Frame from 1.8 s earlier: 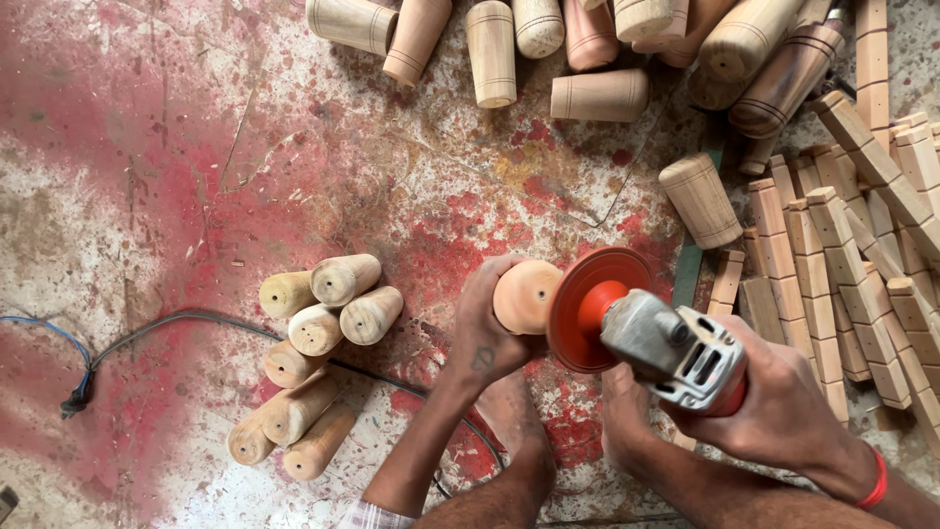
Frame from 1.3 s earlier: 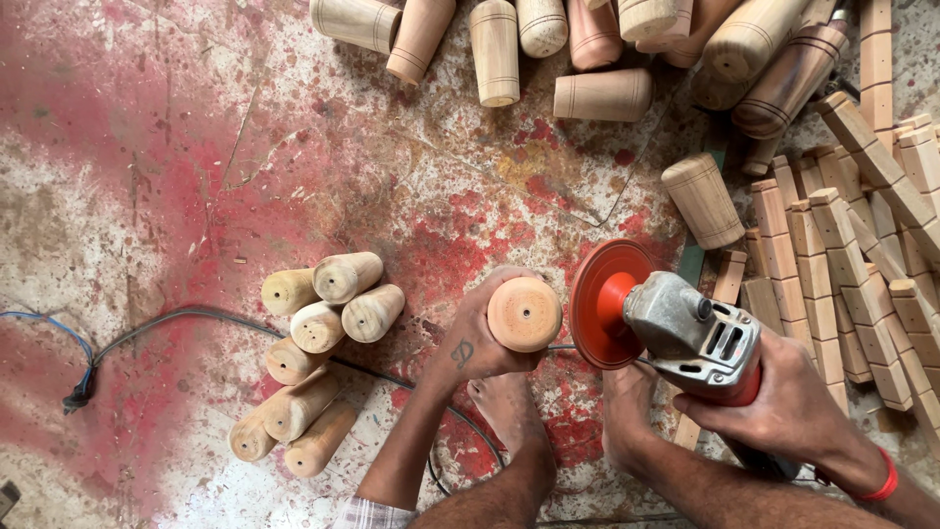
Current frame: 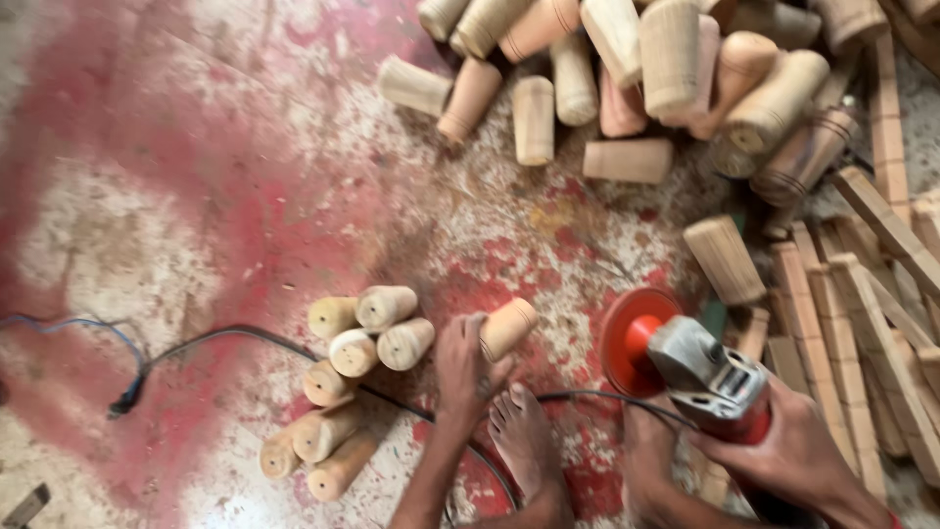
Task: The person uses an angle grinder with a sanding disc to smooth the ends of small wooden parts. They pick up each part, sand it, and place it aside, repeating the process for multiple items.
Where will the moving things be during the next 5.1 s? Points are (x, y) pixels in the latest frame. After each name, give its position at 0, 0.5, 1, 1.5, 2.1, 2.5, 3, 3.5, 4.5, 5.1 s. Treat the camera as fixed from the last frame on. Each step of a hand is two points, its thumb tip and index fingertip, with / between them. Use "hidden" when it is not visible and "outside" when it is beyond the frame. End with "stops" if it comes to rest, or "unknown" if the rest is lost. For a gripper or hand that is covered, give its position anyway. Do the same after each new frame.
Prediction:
red angle grinder with sanding disc: (708, 382) (707, 392) (702, 400) (708, 395) (700, 394) (703, 386) (702, 377) (703, 377) (762, 355) (739, 367)
peach tapered wooden leg: (504, 329) (555, 340) (570, 343) (565, 339) (566, 341) (566, 342) (569, 344) (570, 344) (420, 259) (372, 265)
left hand: (506, 365)/(484, 320) (572, 357)/(557, 311) (594, 349)/(578, 310) (589, 343)/(571, 308) (592, 346)/(573, 308) (588, 346)/(572, 309) (591, 351)/(572, 310) (588, 353)/(573, 311) (444, 283)/(399, 243) (388, 231)/(377, 188)
right hand: (690, 442)/(718, 391) (691, 454)/(717, 383) (687, 465)/(719, 383) (691, 459)/(722, 384) (686, 456)/(716, 373) (686, 456)/(713, 376) (681, 450)/(712, 367) (685, 448)/(714, 371) (738, 367)/(735, 333) (720, 378)/(715, 356)

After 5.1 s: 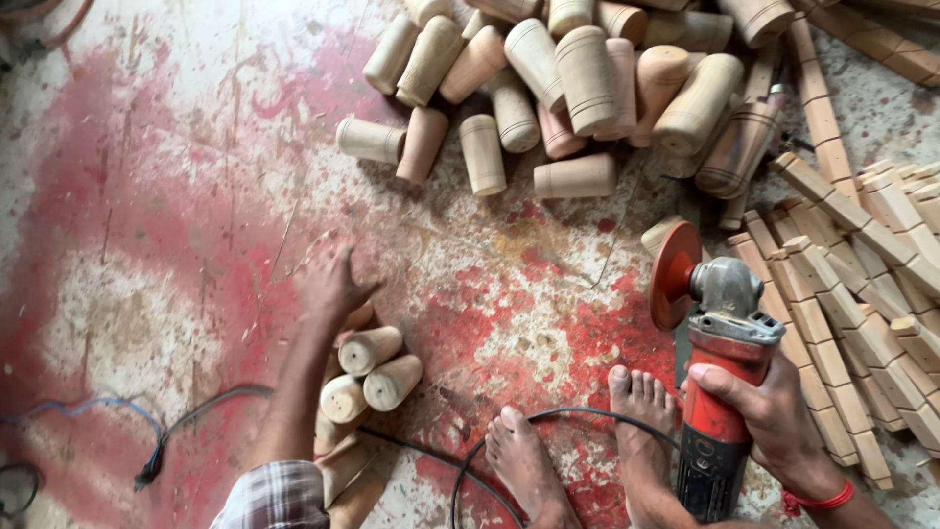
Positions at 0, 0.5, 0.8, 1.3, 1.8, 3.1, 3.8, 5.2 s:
red angle grinder with sanding disc: (726, 360) (745, 357) (754, 355) (716, 358) (682, 373) (668, 381) (675, 373) (666, 392)
peach tapered wooden leg: (354, 313) (335, 315) stops
pale tapered wooden leg: (483, 154) (477, 138) (511, 248) (511, 335) (532, 358) (535, 354) (536, 356) (527, 349)
left hand: (372, 276)/(356, 237) (489, 162)/(510, 143) (533, 269)/(514, 218) (535, 349)/(512, 308) (568, 361)/(537, 328) (576, 352)/(545, 319) (570, 348)/(544, 320) (567, 344)/(537, 316)
right hand: (707, 375)/(702, 352) (722, 379)/(719, 355) (729, 372)/(728, 345) (691, 406)/(720, 334) (663, 431)/(688, 345) (668, 444)/(679, 337) (663, 433)/(687, 339) (664, 448)/(674, 347)

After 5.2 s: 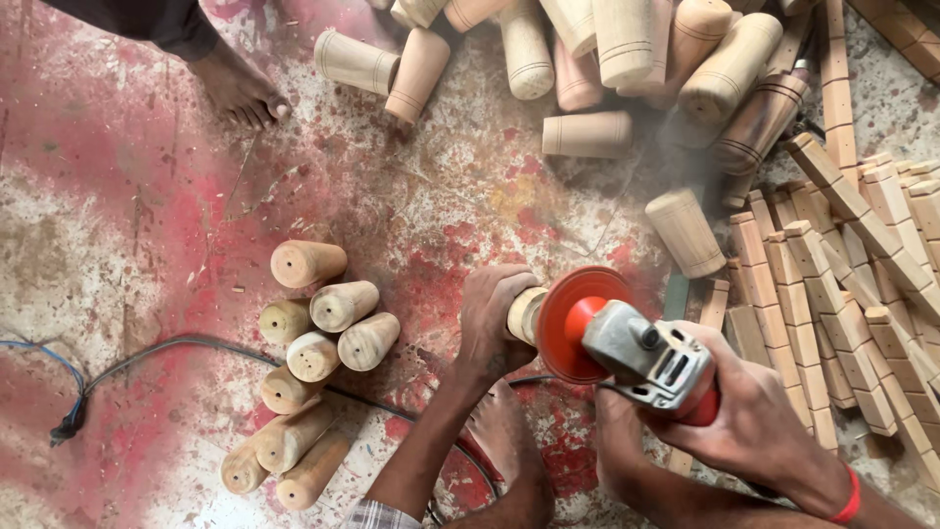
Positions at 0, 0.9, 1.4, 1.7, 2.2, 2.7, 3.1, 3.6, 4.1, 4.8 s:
red angle grinder with sanding disc: (654, 364) (651, 362) (660, 341) (642, 332) (655, 346) (664, 339) (660, 344) (660, 339) (661, 340) (694, 333)
right hand: (646, 417)/(666, 321) (633, 410)/(656, 310) (650, 382)/(678, 304) (672, 343)/(671, 299) (658, 399)/(680, 312) (644, 407)/(677, 309) (645, 407)/(678, 310) (647, 404)/(678, 307) (645, 406)/(678, 311) (666, 384)/(696, 313)

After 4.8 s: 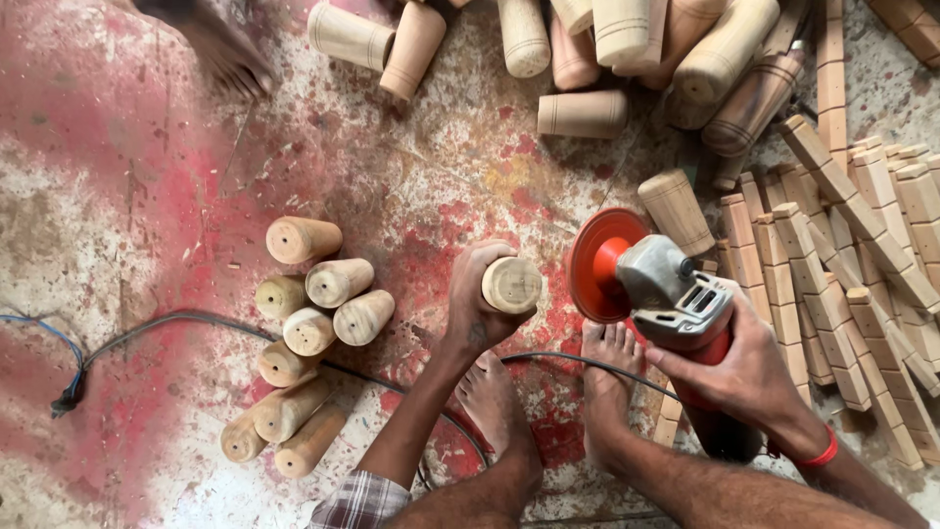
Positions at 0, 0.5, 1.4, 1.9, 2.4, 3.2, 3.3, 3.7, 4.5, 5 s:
red angle grinder with sanding disc: (681, 312) (658, 303) (644, 314) (655, 309) (702, 297) (695, 311) (699, 310) (694, 311) (643, 324) (645, 328)
pale tapered wooden leg: (511, 284) (519, 288) (522, 296) (520, 294) (485, 270) (491, 279) (490, 275) (494, 262) (530, 293) (527, 294)
left hand: (537, 296)/(510, 253) (550, 298)/(521, 257) (552, 303)/(530, 260) (547, 300)/(524, 257) (525, 286)/(499, 250) (492, 263)/(479, 248) (488, 258)/(477, 249) (528, 264)/(482, 220) (562, 310)/(537, 260) (559, 309)/(531, 258)
right hand: (653, 360)/(685, 292) (636, 364)/(671, 279) (629, 376)/(662, 284) (639, 374)/(672, 292) (678, 314)/(691, 270) (669, 328)/(687, 289) (671, 327)/(691, 288) (666, 337)/(692, 291) (631, 378)/(659, 301) (630, 387)/(657, 303)

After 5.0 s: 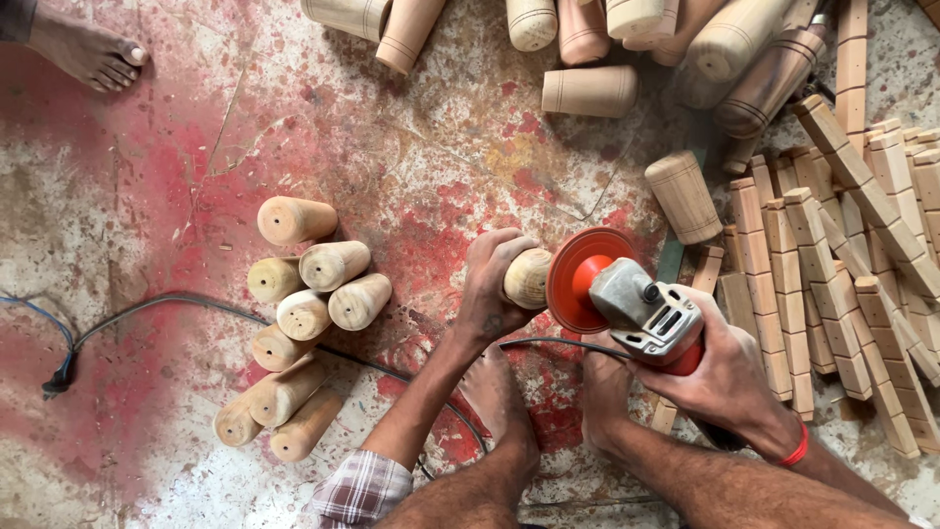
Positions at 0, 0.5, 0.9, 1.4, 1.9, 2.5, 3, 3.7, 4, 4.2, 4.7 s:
red angle grinder with sanding disc: (648, 314) (652, 308) (648, 316) (645, 323) (630, 332) (709, 298) (702, 287) (692, 299) (686, 305) (684, 310) (692, 316)
pale tapered wooden leg: (527, 279) (527, 277) (526, 274) (525, 272) (527, 274) (452, 241) (366, 219) (350, 219) stops
left hand: (560, 294)/(533, 242) (557, 291)/(531, 239) (557, 290)/(531, 237) (556, 292)/(531, 239) (556, 288)/(535, 242) (485, 241)/(442, 208) (390, 216)/(340, 172) (447, 324)/(436, 266) (488, 278)/(492, 224) (515, 193)/(513, 121) (569, 117)/(556, 84)
right hand: (630, 374)/(660, 289) (631, 368)/(667, 286) (630, 375)/(662, 289) (634, 377)/(666, 292) (633, 379)/(657, 298) (680, 320)/(705, 274) (683, 291)/(698, 259) (680, 300)/(688, 276) (668, 309)/(672, 294) (663, 321)/(666, 304) (672, 326)/(677, 301)

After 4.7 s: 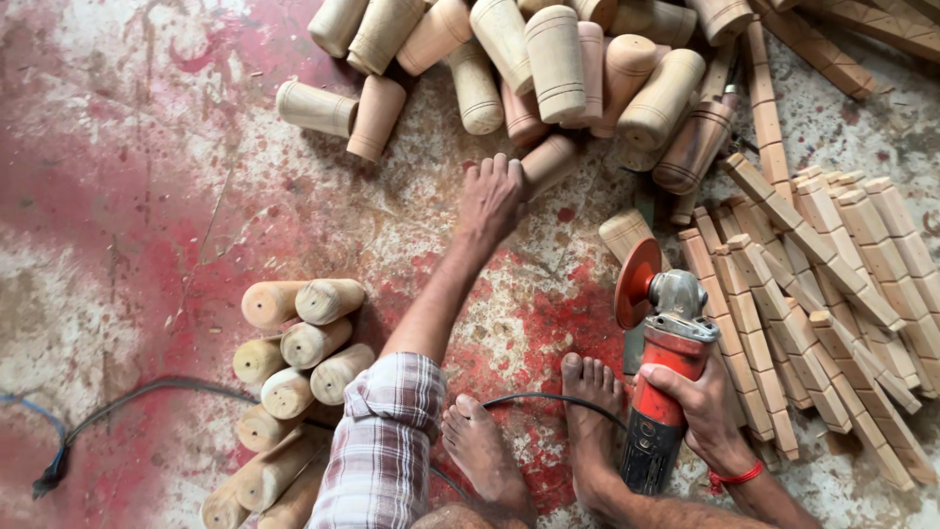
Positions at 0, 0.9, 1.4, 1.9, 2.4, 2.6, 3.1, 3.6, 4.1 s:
red angle grinder with sanding disc: (670, 360) (673, 323) (675, 324) (669, 325) (668, 325) (667, 327) (670, 324) (673, 334) (662, 346)
pinkish-brown tapered wooden leg: (545, 165) (451, 323) (451, 324) (459, 313) (459, 313) (458, 315) (458, 312) (438, 336) (475, 311)
left hand: (529, 185)/(514, 157) (475, 333)/(410, 292) (437, 288)/(396, 247) (465, 337)/(435, 286) (466, 338)/(436, 286) (467, 337)/(436, 285) (468, 338)/(434, 286) (326, 331)/(284, 302) (496, 324)/(469, 274)
right hand: (652, 373)/(655, 346) (653, 343)/(661, 307) (658, 344)/(663, 311) (651, 348)/(652, 325) (651, 346)/(654, 323) (651, 347)/(653, 325) (652, 346)/(654, 321) (654, 351)/(660, 316) (640, 380)/(657, 330)

